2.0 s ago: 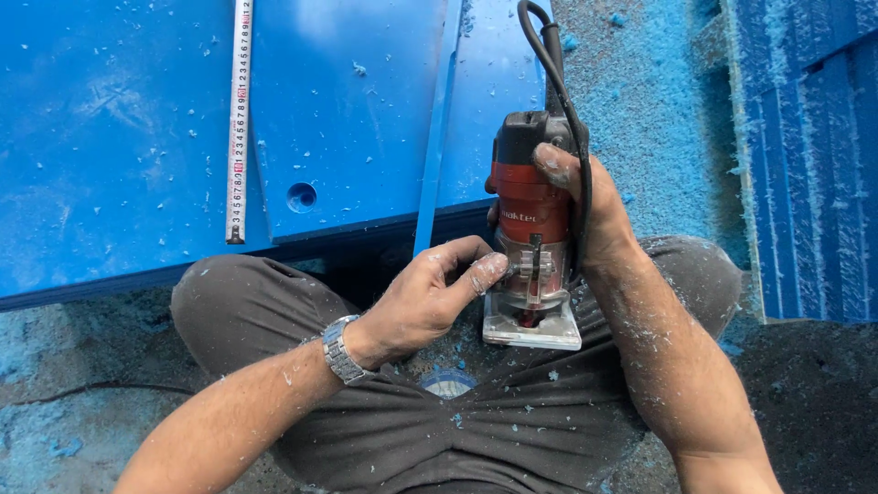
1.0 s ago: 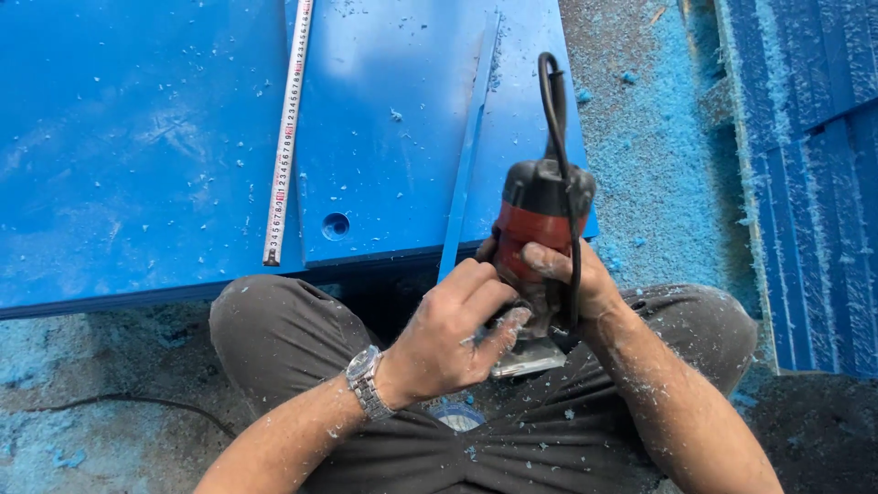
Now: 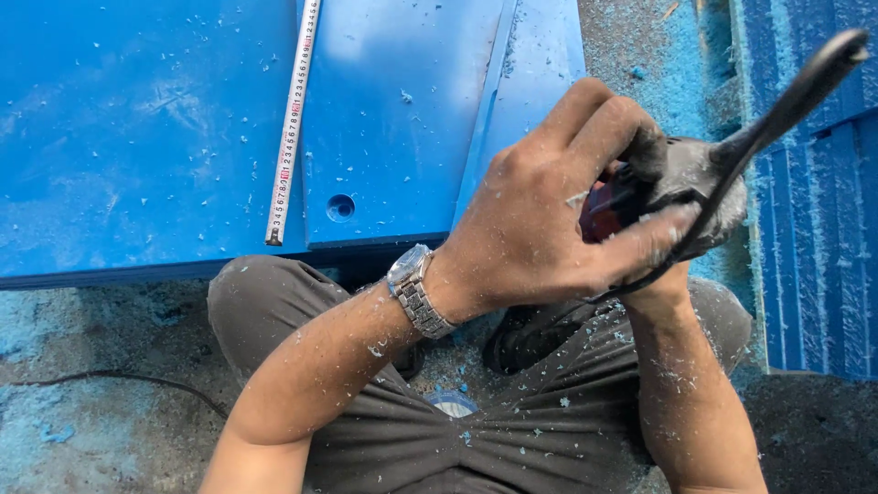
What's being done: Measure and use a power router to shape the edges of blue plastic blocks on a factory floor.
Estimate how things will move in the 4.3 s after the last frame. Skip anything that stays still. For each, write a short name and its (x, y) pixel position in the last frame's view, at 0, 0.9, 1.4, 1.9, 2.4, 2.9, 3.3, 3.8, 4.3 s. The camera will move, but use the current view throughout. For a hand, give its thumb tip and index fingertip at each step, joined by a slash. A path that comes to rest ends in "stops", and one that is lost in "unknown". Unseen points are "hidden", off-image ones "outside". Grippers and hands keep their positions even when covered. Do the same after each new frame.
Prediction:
red and black corded trim router: (652, 206) (576, 152) (566, 138) (584, 142) (572, 132) (543, 130) (534, 132) (539, 140) (535, 125)
narrow blue plastic strip: (488, 110) (467, 120) (458, 115) (447, 124) (472, 124) (476, 122) (481, 116) (474, 104) (472, 104)
left hand: (681, 225)/(632, 167) (464, 252)/(441, 215) (468, 237)/(435, 199) (478, 348)/(472, 308) (465, 256)/(441, 209) (480, 258)/(458, 228) (484, 261)/(460, 223) (480, 254)/(461, 225) (479, 255)/(464, 226)
right hand: (599, 215)/(606, 193) (527, 156)/(585, 126) (513, 135)/(582, 98) (529, 148)/(606, 103) (530, 115)/(569, 103) (502, 118)/(547, 101) (496, 124)/(525, 106) (500, 130)/(538, 115) (500, 121)/(527, 107)

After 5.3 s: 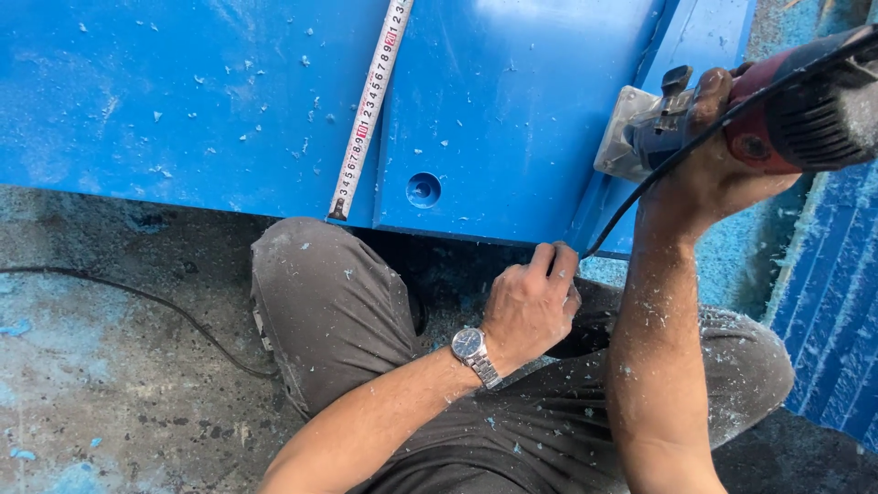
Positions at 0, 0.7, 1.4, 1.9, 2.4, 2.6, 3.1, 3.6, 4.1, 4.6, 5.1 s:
red and black corded trim router: (748, 121) (768, 71) (771, 42) (780, 30) outside outside outside outside outside (864, 275) (867, 277)
narrow blue plastic strip: (631, 96) (625, 104) (620, 125) (612, 134) (605, 156) (613, 164) (597, 154) (582, 140) (609, 155) (609, 149) (604, 150)
left hand: (570, 291)/(565, 255) (567, 292)/(560, 254) (560, 293)/(552, 256) (552, 299)/(543, 258) (527, 283)/(508, 272) (531, 288)/(512, 277) (520, 285)/(502, 280) (496, 260)/(481, 263) (538, 288)/(512, 285) stops
right hand: (711, 100)/(757, 91) (722, 42)/(776, 38) (722, 11)/(807, 12) outside (808, 215)/outside (809, 282)/outside (819, 287)/outside (837, 274)/outside (866, 279)/outside (849, 273)/outside (833, 271)/outside

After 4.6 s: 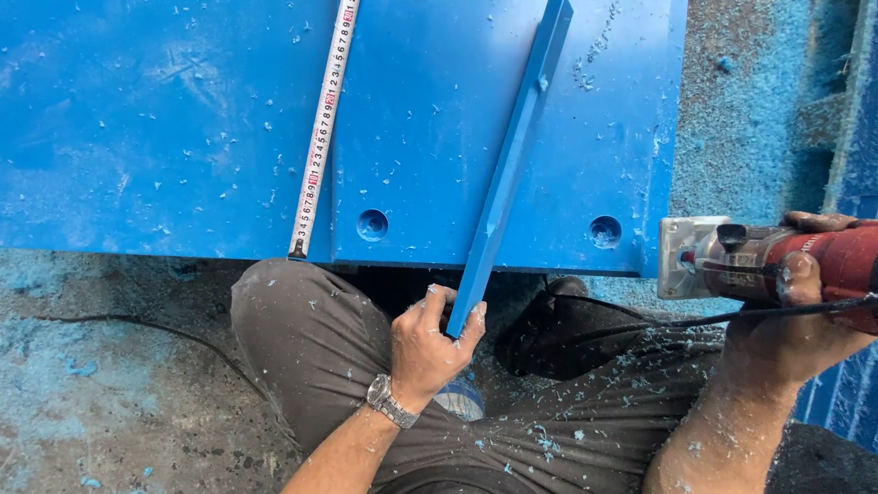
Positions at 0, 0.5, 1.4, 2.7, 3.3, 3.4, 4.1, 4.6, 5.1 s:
red and black corded trim router: (789, 265) (793, 266) (753, 473) (582, 115) (536, 126) stops
narrow blue plastic strip: (510, 165) (504, 166) (491, 225) (481, 173) (386, 82) (348, 95) (288, 122) (430, 179) (414, 198)
white measuring tape blade: (324, 126) (324, 126) (324, 126) (324, 126) (324, 126) (324, 126) (342, 197) (364, 286) (398, 272)
left hand: (482, 308)/(458, 303) (482, 306)/(456, 300) (671, 423)/(651, 334) (488, 297)/(446, 271) (412, 292)/(405, 258) (386, 288)/(381, 239) (320, 285)/(340, 223) (410, 304)/(428, 253) (399, 294)/(425, 247)
right hand: (781, 265)/(833, 239) (765, 263)/(826, 238) (711, 390)/(703, 290) (615, 127)/(562, 110) (591, 97)/(547, 67) (553, 93)/(521, 59) unknown

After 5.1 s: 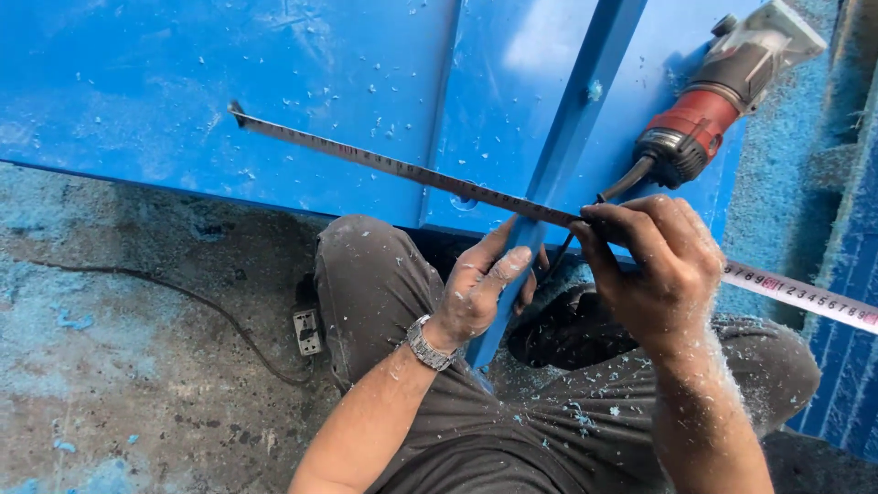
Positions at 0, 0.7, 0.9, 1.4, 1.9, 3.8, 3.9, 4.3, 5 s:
white measuring tape blade: (569, 220) (556, 204) (558, 205) stops
left hand: (519, 254)/(537, 216) (520, 257)/(532, 209) (522, 258)/(535, 210) (520, 258)/(533, 211) (521, 258)/(534, 211) (521, 246)/(520, 203) stops

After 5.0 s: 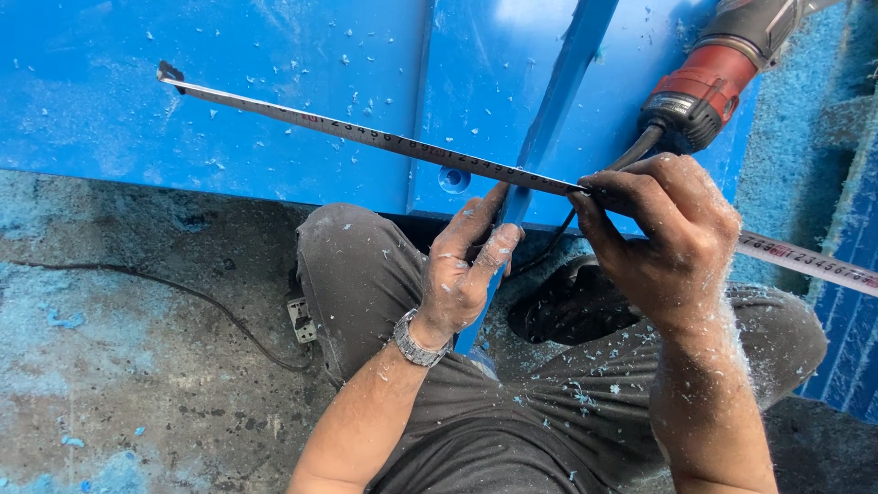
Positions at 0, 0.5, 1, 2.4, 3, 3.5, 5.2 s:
narrow blue plastic strip: (538, 144) (536, 144) (535, 143) outside outside outside outside
white measuring tape blade: (562, 188) (562, 188) (560, 187) (217, 44) outside stops
left hand: (511, 234)/(511, 185) (509, 234)/(509, 183) (509, 234)/(509, 183) outside outside (576, 182)/(557, 148) (719, 329)/(724, 320)
right hand: (579, 194)/(597, 183) (578, 195)/(596, 183) (578, 194)/(596, 183) (791, 123)/(772, 109) (732, 224)/(718, 227) (748, 99)/(765, 17) (709, 257)/(718, 244)

